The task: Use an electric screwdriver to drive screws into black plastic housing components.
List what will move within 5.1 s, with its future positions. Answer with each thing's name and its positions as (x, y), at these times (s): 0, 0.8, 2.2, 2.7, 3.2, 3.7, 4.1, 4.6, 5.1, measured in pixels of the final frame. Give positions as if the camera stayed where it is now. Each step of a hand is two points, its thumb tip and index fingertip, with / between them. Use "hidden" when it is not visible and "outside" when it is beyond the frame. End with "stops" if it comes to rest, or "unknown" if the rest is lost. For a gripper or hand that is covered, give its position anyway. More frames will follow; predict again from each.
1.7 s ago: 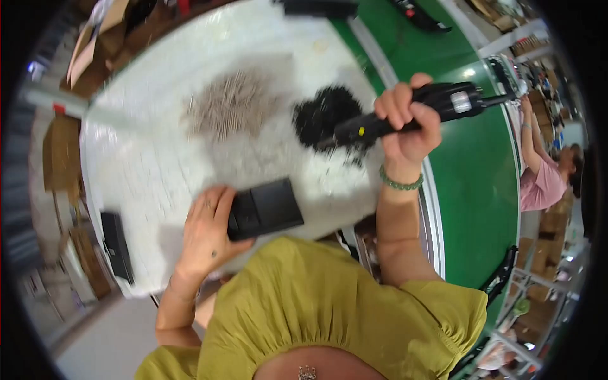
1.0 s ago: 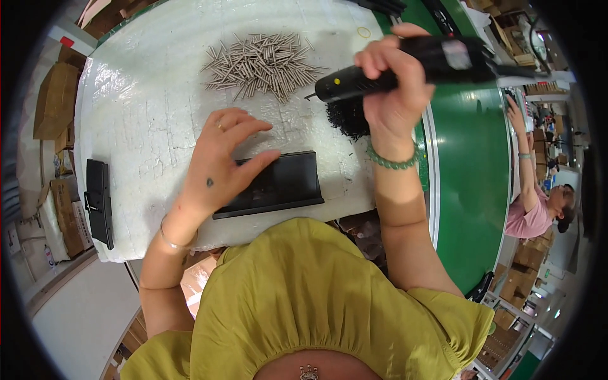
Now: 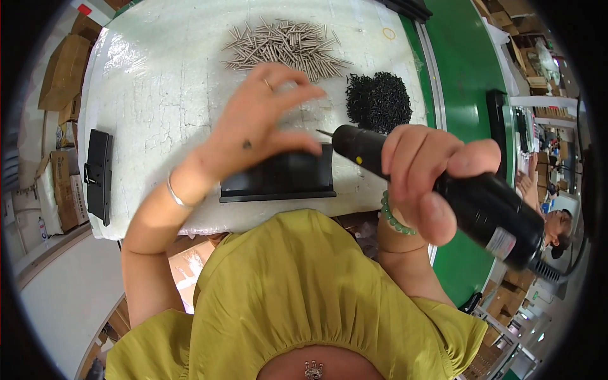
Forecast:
black electric screwdriver: (442, 190) (454, 173) (339, 179) (324, 179) (299, 190) (273, 179) (428, 83) (432, 65) (468, 132)
left hand: (316, 119)/(313, 100) (288, 83)/(285, 80) (256, 163)/(259, 156) (261, 165)/(260, 160) (269, 171)/(264, 172) (274, 172)/(263, 177) (275, 178)/(262, 181) (268, 164)/(261, 162) (348, 112)/(344, 97)
right hand: (423, 204)/(467, 161) (464, 187)/(497, 142) (358, 217)/(374, 151) (347, 217)/(350, 153) (296, 233)/(315, 191) (260, 223)/(278, 178) (430, 67)/(450, 33) (424, 47)/(433, 28) (518, 159)/(542, 111)

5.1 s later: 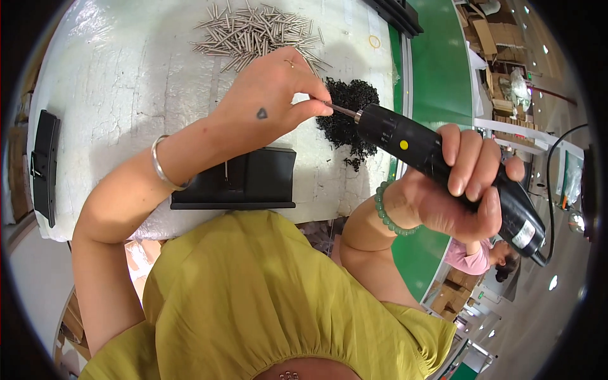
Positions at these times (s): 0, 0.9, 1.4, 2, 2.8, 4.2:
black electric screwdriver: (451, 166) (415, 183) (399, 201) (345, 218) (326, 215) (436, 177)
small metal spring: hidden hidden hidden (242, 153) (241, 154) (241, 166)
left hand: (324, 116)/(321, 99) (255, 76)/(268, 61) (234, 128)/(233, 127) (228, 162)/(225, 161) (230, 160)/(225, 159) (228, 198)/(252, 137)
right hand: (493, 200)/(528, 167) (456, 224)/(492, 190) (434, 244)/(474, 207) (358, 257)/(400, 222) (335, 259)/(370, 220) (485, 201)/(514, 162)

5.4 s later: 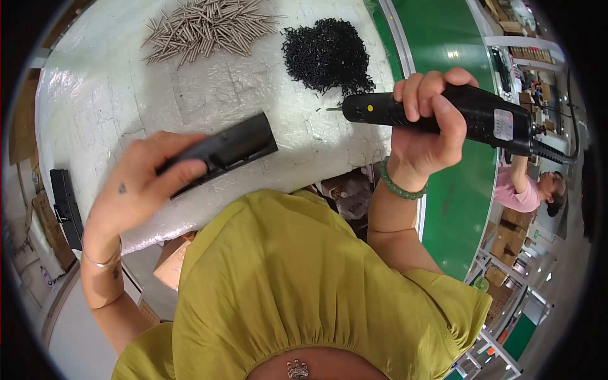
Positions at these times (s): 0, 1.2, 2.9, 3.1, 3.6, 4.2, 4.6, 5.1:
black electric screwdriver: (439, 112) (442, 149) (350, 138) (305, 108) (225, 91) (138, 126) (131, 132) (453, 102)
black plastic housing: (219, 152) (207, 139) stops
small metal spring: hidden hidden (179, 119) (185, 123) (187, 122) (198, 130) (206, 136) (218, 144)
left hand: (197, 164)/(202, 144) (280, 120)/(279, 114) (167, 121)/(169, 109) (173, 136)/(176, 125) (183, 136)/(182, 127) (199, 137)/(195, 135) (206, 138)/(198, 144) (211, 148)/(199, 108)
right hand: (441, 103)/(455, 70) (505, 204)/(538, 153) (391, 189)/(441, 94) (332, 158)/(355, 32) (241, 100)/outside (154, 163)/(115, 88) (132, 157)/(114, 102) (476, 96)/(481, 48)

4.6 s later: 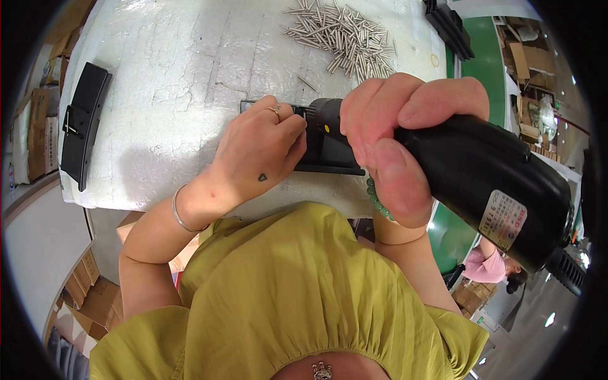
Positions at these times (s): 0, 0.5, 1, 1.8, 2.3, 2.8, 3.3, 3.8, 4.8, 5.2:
black electric screwdriver: (437, 152) (493, 205) (476, 188) (481, 209) (465, 213) (454, 204) (445, 193) (438, 184) (427, 180) (482, 189)
black plastic housing: (313, 144) (313, 144) (313, 144) (313, 144) (313, 144) (313, 144) (313, 144) (313, 144) (313, 144) (319, 161)
small metal spring: (311, 136) (320, 150) (320, 150) (320, 150) (320, 150) (320, 150) (320, 150) (320, 150) hidden hidden
small metal spring: (307, 84) (307, 84) (307, 84) (307, 84) (313, 85) (327, 142) (324, 134) (323, 134) hidden hidden
left hand: (300, 135)/(291, 137) (306, 149)/(329, 111) (339, 171)/(361, 134) (385, 145)/(389, 139) (305, 87)/(317, 78) (321, 140)/(329, 135) (310, 136)/(319, 130) (307, 136)/(318, 131) (314, 146)/(313, 143) (309, 169)/(339, 119)
right hand: (367, 143)/(416, 103) (506, 208)/(519, 184) (484, 184)/(501, 166) (497, 244)/(520, 227) (479, 245)/(507, 224) (469, 238)/(500, 211) (453, 226)/(487, 193) (443, 217)/(481, 175) (406, 179)/(440, 143) (513, 210)/(538, 181)

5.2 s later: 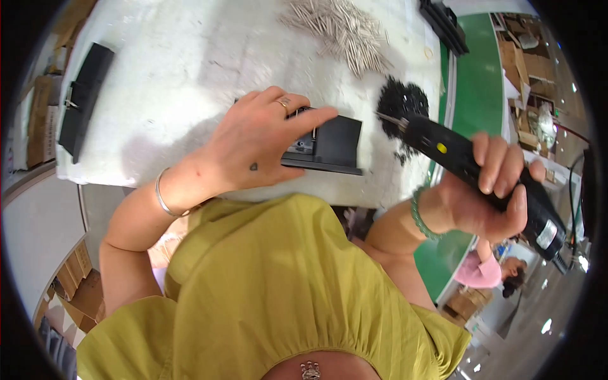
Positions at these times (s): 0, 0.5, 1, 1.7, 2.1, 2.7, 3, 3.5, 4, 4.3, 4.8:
black electric screwdriver: (485, 176) (448, 135) (437, 127) (403, 103) (426, 96) (490, 187) (473, 185) (481, 193) (486, 193) (488, 197) (478, 197)
black plastic housing: (304, 142) hidden (77, 87) hidden hidden (92, 94) stops
black plastic housing: hidden hidden hidden (467, 28) (451, 17) (299, 116) (287, 138) stops
right hand: (519, 198)/(545, 165) (471, 138)/(477, 115) (462, 128)/(466, 110) (383, 128)/(378, 94) (421, 116)/(415, 85) (504, 192)/(514, 165) (476, 168)/(485, 157) (487, 198)/(506, 179) (496, 205)/(518, 189) (500, 216)/(526, 199) (486, 224)/(512, 208)

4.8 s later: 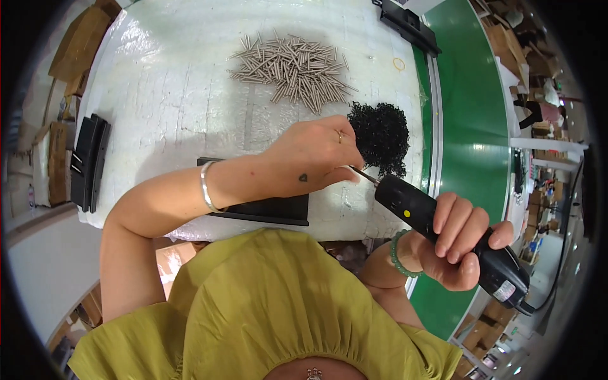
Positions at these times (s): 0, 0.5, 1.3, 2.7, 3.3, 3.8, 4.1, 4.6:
black electric screwdriver: (456, 237) (449, 222) (325, 220) (235, 199) (459, 197) (459, 199) (471, 218) (481, 206)
small metal spring: hidden hidden (248, 171) (256, 169) hidden hidden hidden (251, 190)
left hand: (351, 181)/(358, 166) (290, 96)/(294, 96) (237, 178)/(237, 171) (252, 184)/(246, 182) (250, 214)/(262, 169) (280, 216)/(295, 173) (367, 168)/(374, 157) (371, 145)/(380, 133)
right hand: (467, 267)/(500, 244) (467, 244)/(492, 216) (349, 267)/(376, 214) (237, 234)/(236, 189) (468, 189)/(486, 159) (471, 195)/(492, 168) (490, 227)/(517, 197) (504, 220)/(529, 192)

